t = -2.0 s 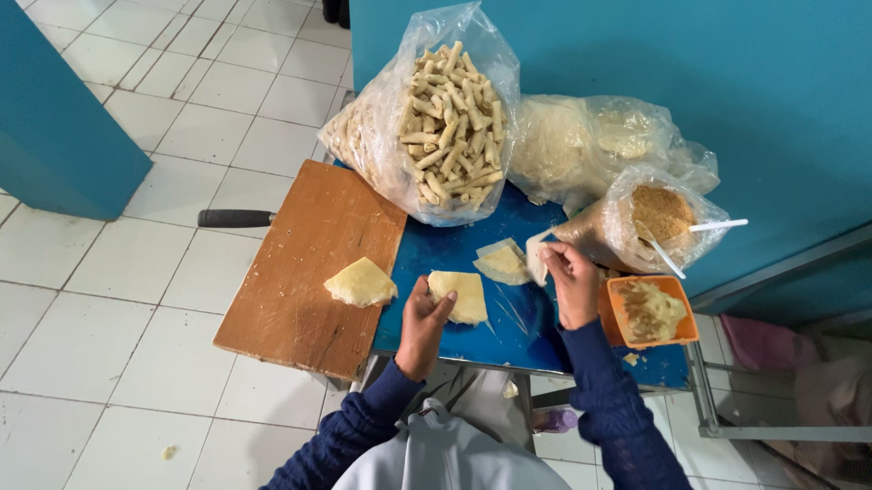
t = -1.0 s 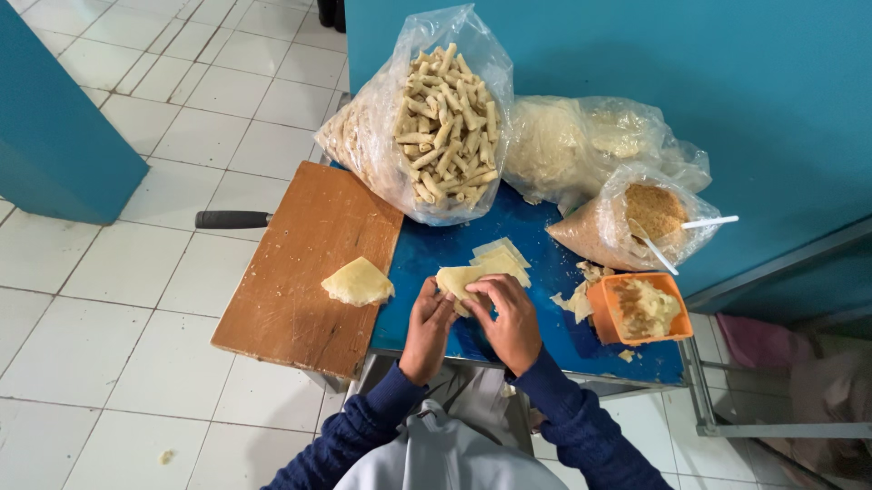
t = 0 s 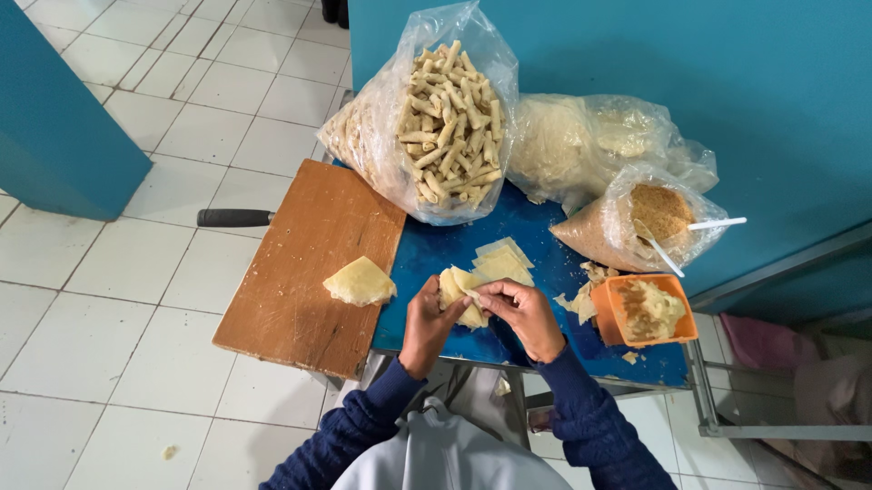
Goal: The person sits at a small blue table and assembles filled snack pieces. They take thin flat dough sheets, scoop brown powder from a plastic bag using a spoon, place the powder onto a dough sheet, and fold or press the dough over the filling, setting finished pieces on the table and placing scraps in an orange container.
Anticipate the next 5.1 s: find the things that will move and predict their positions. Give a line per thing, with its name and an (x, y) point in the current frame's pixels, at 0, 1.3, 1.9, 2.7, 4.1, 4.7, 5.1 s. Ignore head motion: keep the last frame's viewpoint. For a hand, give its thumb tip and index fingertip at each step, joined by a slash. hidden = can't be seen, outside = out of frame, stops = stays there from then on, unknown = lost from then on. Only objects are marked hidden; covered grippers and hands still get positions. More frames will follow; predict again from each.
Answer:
torn dough sheet: hidden hidden hidden (479, 288) (572, 304) stops
thin translucent dough sheet: hidden hidden hidden hidden (498, 290) (496, 266) (498, 269)
left hand: (470, 298)/(461, 289) (472, 308)/(465, 288) (469, 305)/(462, 288) (462, 297)/(456, 293) (447, 298)/(453, 283) (438, 294)/(444, 279) (438, 294)/(443, 282)
right hand: (483, 298)/(476, 294) (479, 306)/(478, 295) (482, 306)/(477, 294) (488, 294)/(486, 292) (519, 288)/(514, 288) (511, 274)/(511, 271) (513, 293)/(504, 280)

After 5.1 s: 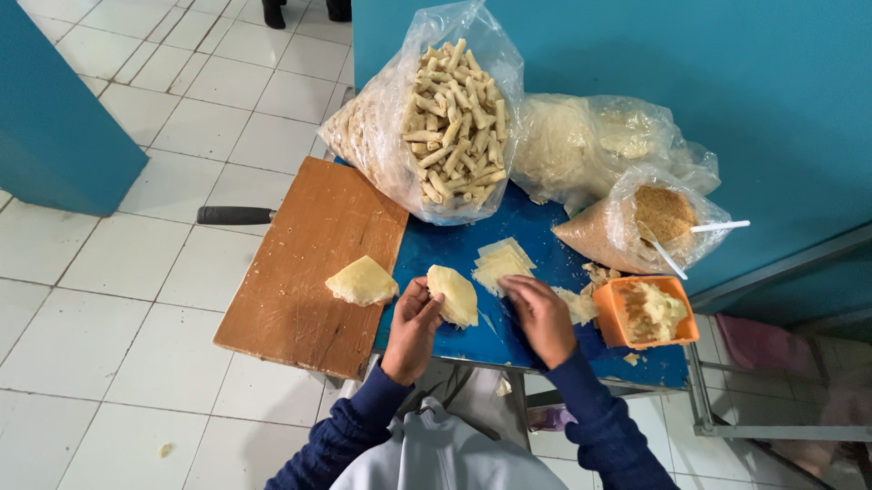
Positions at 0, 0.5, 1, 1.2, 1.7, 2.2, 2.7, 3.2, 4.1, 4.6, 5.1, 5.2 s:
stack of thin dough sheets: (452, 295) (456, 297) (461, 295) (460, 295) (367, 272) stops
torn dough sheet: (575, 304) (575, 304) (575, 304) (575, 304) (575, 304) (564, 302) (495, 327) (504, 328) hidden hidden hidden hidden
thin translucent dough sheet: (499, 269) (500, 269) (498, 266) (498, 266) (497, 269) (489, 323) stops
left hand: (439, 294)/(444, 281) (441, 294)/(447, 285) (447, 294)/(453, 284) (445, 290)/(449, 280) (349, 269)/(343, 237) (421, 311)/(437, 297) (457, 343)/(474, 316) (489, 380)/(499, 333) stops
right hand: (514, 293)/(505, 280) (521, 280)/(527, 279) (499, 291)/(497, 283) (492, 294)/(493, 284) (504, 289)/(506, 286) (559, 318)/(564, 311) (512, 349)/(507, 335) (507, 351)/(509, 342) (589, 319)/(590, 301) (596, 335)/(619, 321) (597, 329)/(618, 324) (594, 327)/(618, 328)

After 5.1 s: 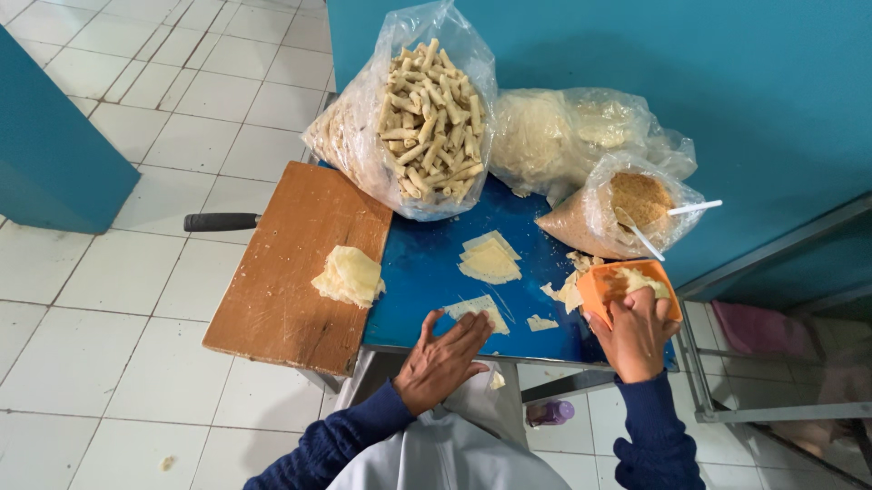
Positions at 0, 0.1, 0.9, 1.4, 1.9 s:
small lump of pale paste: hidden (633, 287) (544, 287) (603, 286) (603, 299)
right hand: (588, 318)/(609, 313) (585, 317)/(609, 317) (550, 306)/(557, 286) (590, 304)/(615, 290) (589, 311)/(611, 305)

